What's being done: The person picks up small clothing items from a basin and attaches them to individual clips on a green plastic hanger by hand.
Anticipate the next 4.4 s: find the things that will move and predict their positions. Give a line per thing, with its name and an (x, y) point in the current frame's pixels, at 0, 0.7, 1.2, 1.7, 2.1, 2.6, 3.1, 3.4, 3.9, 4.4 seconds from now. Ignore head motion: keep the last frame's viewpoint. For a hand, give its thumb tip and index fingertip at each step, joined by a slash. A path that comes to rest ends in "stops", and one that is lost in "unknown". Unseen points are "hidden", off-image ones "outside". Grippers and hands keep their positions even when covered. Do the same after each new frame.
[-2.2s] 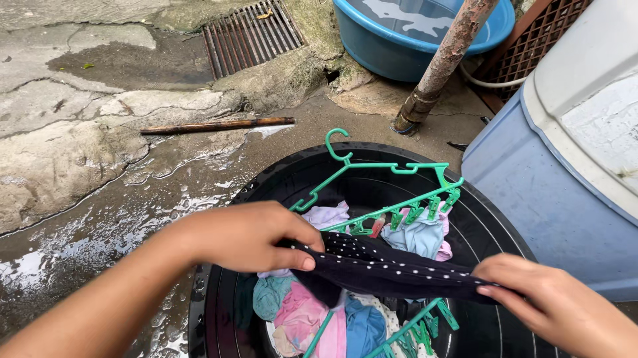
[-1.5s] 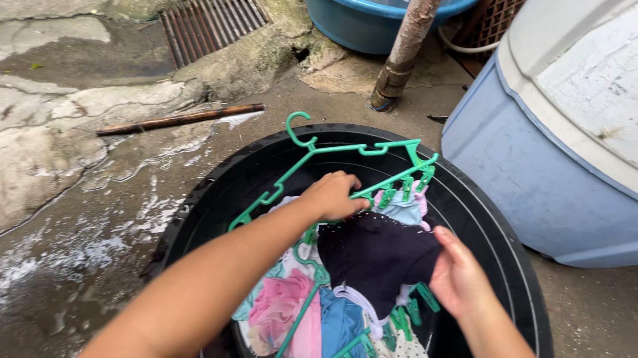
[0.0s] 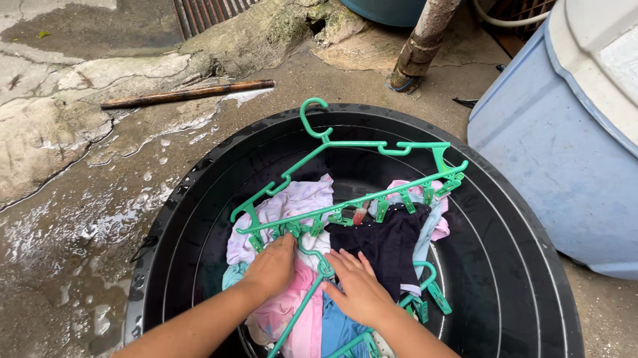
white underwear: (315, 245) (316, 255) (283, 260) (173, 250) (126, 277) outside (106, 271) (170, 262) (290, 264) (321, 245)
green plastic clip hanger: (344, 323) (376, 336) outside stops
left hand: (288, 257)/(294, 241) (306, 272)/(300, 262) (269, 222)/(302, 210) (134, 218)/(193, 212) (132, 293)/(95, 278) outside/(40, 201) (120, 254)/(129, 252) (130, 252)/(161, 249) (206, 269)/(210, 258) (203, 203)/(202, 202)
right hand: (328, 281)/(331, 254) (341, 301)/(349, 287) (292, 312)/(303, 250) (192, 283)/(181, 224) (152, 231)/(118, 232) outside outside (173, 236)/(171, 219) (359, 241)/(361, 213) (448, 237)/(454, 231)

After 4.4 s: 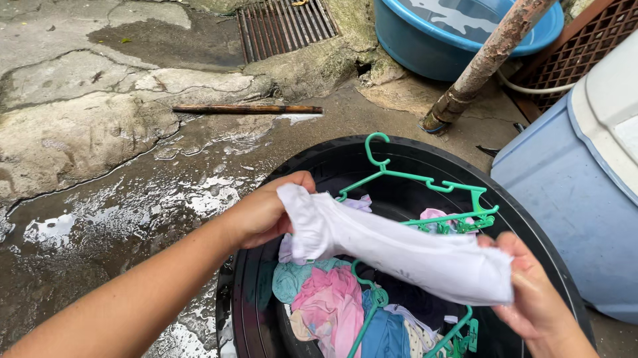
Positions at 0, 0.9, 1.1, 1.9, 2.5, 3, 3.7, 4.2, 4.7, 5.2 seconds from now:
white underwear: (394, 249) (346, 271) (345, 273) (348, 276) (351, 262) (408, 240) (396, 288) (403, 286) (393, 288) (384, 290)
green plastic clip hanger: (399, 214) (399, 214) (399, 214) (399, 214) (399, 214) (399, 214) (399, 214) (393, 220) (397, 224) (390, 232)
green plastic clip hanger: (409, 336) (409, 336) (409, 336) outside (414, 348) stops
left hand: (313, 200)/(310, 200) (347, 314)/(345, 313) (357, 316)/(358, 313) (368, 325)/(369, 324) (265, 215)/(280, 176) (374, 246)/(378, 235) (412, 266)/(411, 267) (427, 243)/(418, 218) (434, 237)/(417, 245) (428, 246)/(414, 245)
right hand: (495, 257)/(500, 253) (384, 343)/(383, 335) outside/(385, 353) outside (392, 253)/(386, 238) (455, 242)/(456, 226) (441, 281)/(432, 287) (457, 280)/(448, 281) (437, 273)/(427, 269) (434, 267)/(427, 263)

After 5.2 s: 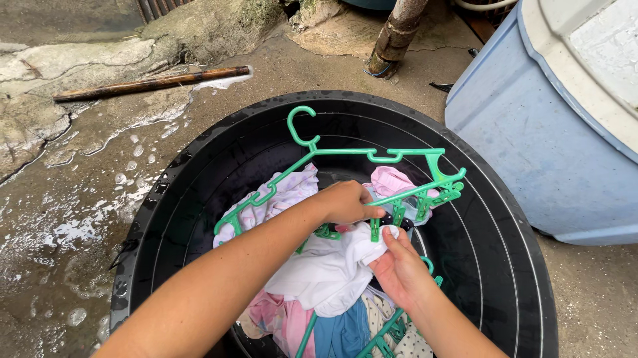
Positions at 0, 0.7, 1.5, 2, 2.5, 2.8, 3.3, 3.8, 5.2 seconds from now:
white underwear: (331, 271) (323, 257) stops
mint lace underwear: (217, 290) (217, 290) (237, 263) (256, 230) (206, 235) (94, 223) outside outside (311, 308)
green plastic clip hanger: (334, 201) (368, 177) (357, 186) (352, 190) stops
left hand: (377, 209)/(363, 209) (283, 133)/(283, 123) (282, 155)/(285, 138) (249, 217)/(271, 219) (272, 193)/(267, 178) (167, 165)/(170, 158) (25, 216)/(19, 185) outside/(27, 187) (276, 271)/(266, 257)
right hand: (389, 230)/(381, 225) (302, 274)/(300, 250) (258, 271)/(267, 258) (348, 193)/(311, 192) (302, 189)/(275, 189) (203, 195)/(185, 191) (126, 179)/(110, 185) (94, 185)/(92, 207) (390, 294)/(400, 280)

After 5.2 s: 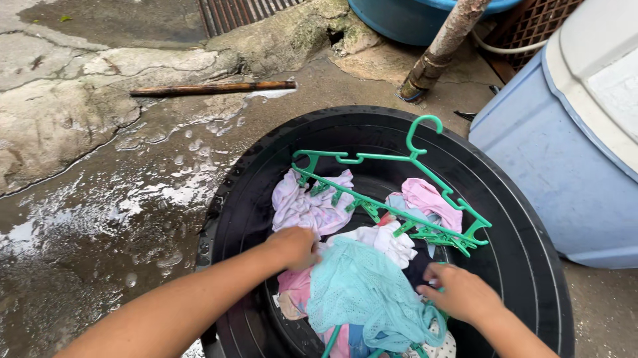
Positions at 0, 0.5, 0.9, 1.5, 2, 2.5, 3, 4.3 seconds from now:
mint lace underwear: (364, 290) (378, 300) (400, 204) (339, 246) (321, 260) (316, 254) (306, 247) (316, 260)
green plastic clip hanger: (394, 201) (394, 201) (394, 201) (394, 201) (389, 201) (384, 201) (378, 199) (377, 217)
left hand: (322, 262)/(311, 250) (351, 250)/(344, 245) (375, 188)/(370, 190) (330, 229)/(322, 217) (315, 195)/(332, 181) (310, 201)/(321, 188) (322, 214)/(313, 196) (359, 189)/(342, 177)
right hand: (422, 293)/(431, 283) (370, 261)/(365, 233) (428, 205)/(445, 189) (383, 251)/(379, 250) (343, 254)/(348, 246) (335, 240)/(331, 239) (325, 231)/(319, 224) (336, 267)/(329, 246)

